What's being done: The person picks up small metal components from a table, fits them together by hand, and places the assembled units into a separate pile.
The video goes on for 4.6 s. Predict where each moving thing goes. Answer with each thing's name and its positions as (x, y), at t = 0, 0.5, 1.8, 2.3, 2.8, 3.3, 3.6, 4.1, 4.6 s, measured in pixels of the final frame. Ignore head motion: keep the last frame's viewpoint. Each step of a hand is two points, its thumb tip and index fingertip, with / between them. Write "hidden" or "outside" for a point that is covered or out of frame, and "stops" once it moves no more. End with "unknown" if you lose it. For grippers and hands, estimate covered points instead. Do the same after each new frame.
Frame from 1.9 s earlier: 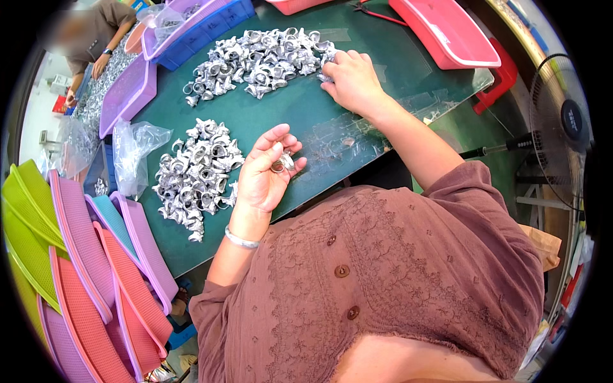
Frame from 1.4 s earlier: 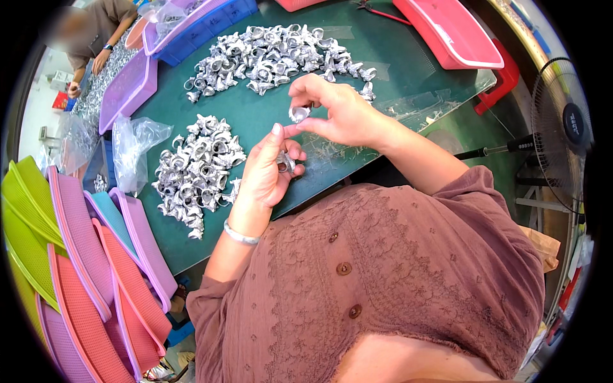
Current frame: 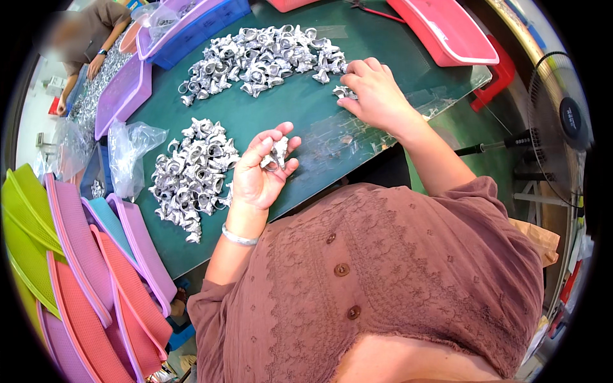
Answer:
silver metal ring piece: (272, 159) (287, 164) (278, 161) (280, 163) (287, 172) (286, 172) (288, 170) hidden hidden
silver metal ring piece: (280, 147) (292, 156) (285, 148) (284, 151) (292, 163) (293, 164) (294, 162) hidden hidden
silver metal ring piece: (343, 93) (306, 122) (268, 146) (267, 153) (282, 162) (281, 163) (284, 160) hidden hidden
silver metal ring piece: hidden hidden (358, 99) (338, 108) (295, 124) (294, 134) (296, 140) hidden hidden
left hand: (262, 139)/(275, 131) (285, 133)/(295, 133) (245, 135)/(278, 127) (254, 131)/(277, 135) (279, 137)/(298, 142) (275, 136)/(299, 141) (276, 133)/(300, 140) (190, 140)/(182, 130) (210, 155)/(195, 133)
right hand: (344, 97)/(346, 85) (315, 119)/(312, 113) (364, 94)/(356, 84) (343, 108)/(340, 103) (306, 129)/(305, 121) (309, 142)/(303, 137) (312, 151)/(306, 149) (360, 95)/(357, 83) (349, 111)/(344, 93)

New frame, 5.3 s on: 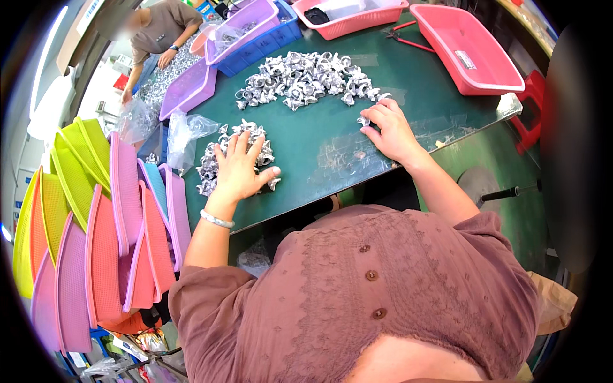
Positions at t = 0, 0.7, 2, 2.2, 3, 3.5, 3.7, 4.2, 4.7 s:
silver metal ring piece: (364, 121) (361, 128) (287, 122) (286, 121) (283, 125) (286, 129) (287, 132) (283, 153) (283, 157)
silver metal ring piece: hidden hidden hidden hidden hidden hidden (352, 123) (338, 124) (307, 139)
left hand: (275, 177)/(259, 137) (279, 166)/(266, 136) (289, 128)/(296, 125) (289, 124)/(296, 128) (291, 131)/(304, 128) (295, 138)/(302, 121) (296, 143)/(301, 123) (294, 140)/(308, 141) (299, 141)/(307, 145)
right hand: (366, 130)/(365, 115) (360, 135)/(358, 121) (304, 134)/(302, 108) (303, 128)/(303, 115) (303, 138)/(292, 109) (318, 129)/(303, 109) (353, 117)/(345, 102) (344, 135)/(340, 122) (315, 147)/(301, 132)

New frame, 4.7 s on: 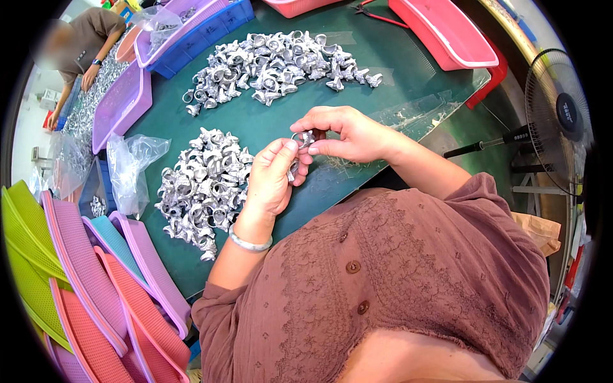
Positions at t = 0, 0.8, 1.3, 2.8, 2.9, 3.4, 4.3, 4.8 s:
silver metal ring piece: (304, 139) (300, 136) (294, 140) (299, 168) (298, 166) (298, 167) (296, 162) hidden
silver metal ring piece: (335, 84) (335, 84) (335, 84) (305, 146) (304, 144) (306, 145) (290, 150) (294, 153)
left hand: (290, 142)/(301, 146) (283, 137)/(299, 142) (282, 138)/(297, 136) (292, 142)/(308, 147) (290, 141)/(307, 145) (291, 141)/(307, 145) (272, 142)/(298, 140) (283, 151)/(295, 138)
right hand: (314, 147)/(294, 131) (312, 140)/(302, 129) (313, 145)/(300, 140) (316, 146)/(304, 137) (318, 148)/(303, 132) (315, 150)/(308, 137) (340, 94)/(335, 81) (325, 73)/(323, 65)

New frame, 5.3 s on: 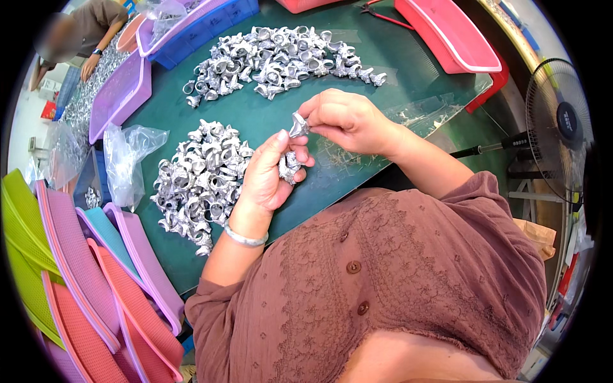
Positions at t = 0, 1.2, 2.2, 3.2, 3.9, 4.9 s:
silver metal ring piece: (299, 125) (293, 137) (285, 153) (288, 159) hidden hidden
silver metal ring piece: hidden hidden (322, 75) (310, 90) (304, 129) (268, 146)
left hand: (280, 132)/(301, 140) (281, 140)/(302, 122) (271, 133)/(291, 142) (285, 137)/(301, 134) (290, 137)/(300, 135) (250, 126)/(272, 123)
right hand: (314, 127)/(314, 123) (315, 132)/(301, 104) (329, 80)/(330, 76) (320, 97)/(317, 91) (316, 138)/(308, 119) (334, 116)/(326, 94)

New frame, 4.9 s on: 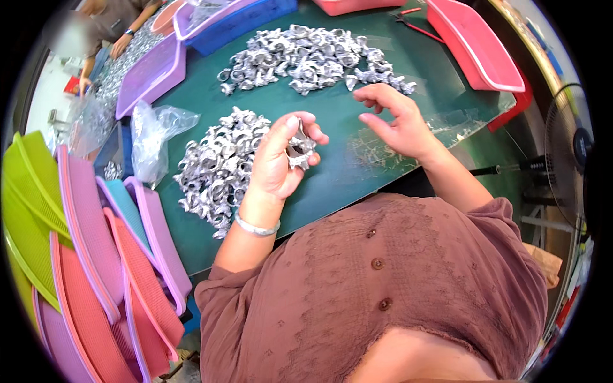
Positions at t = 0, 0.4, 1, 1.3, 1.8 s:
silver metal ring piece: (351, 81) (351, 81) (349, 84) (343, 91) (341, 124)
left hand: (284, 118)/(305, 117) (204, 153)/(198, 141) (204, 150)/(196, 135) (246, 137)/(250, 121) (331, 123)/(340, 115)
right hand: (364, 118)/(358, 95) (371, 108)/(367, 96) (353, 83)/(352, 77) (354, 99)/(351, 92) (359, 131)/(351, 125)

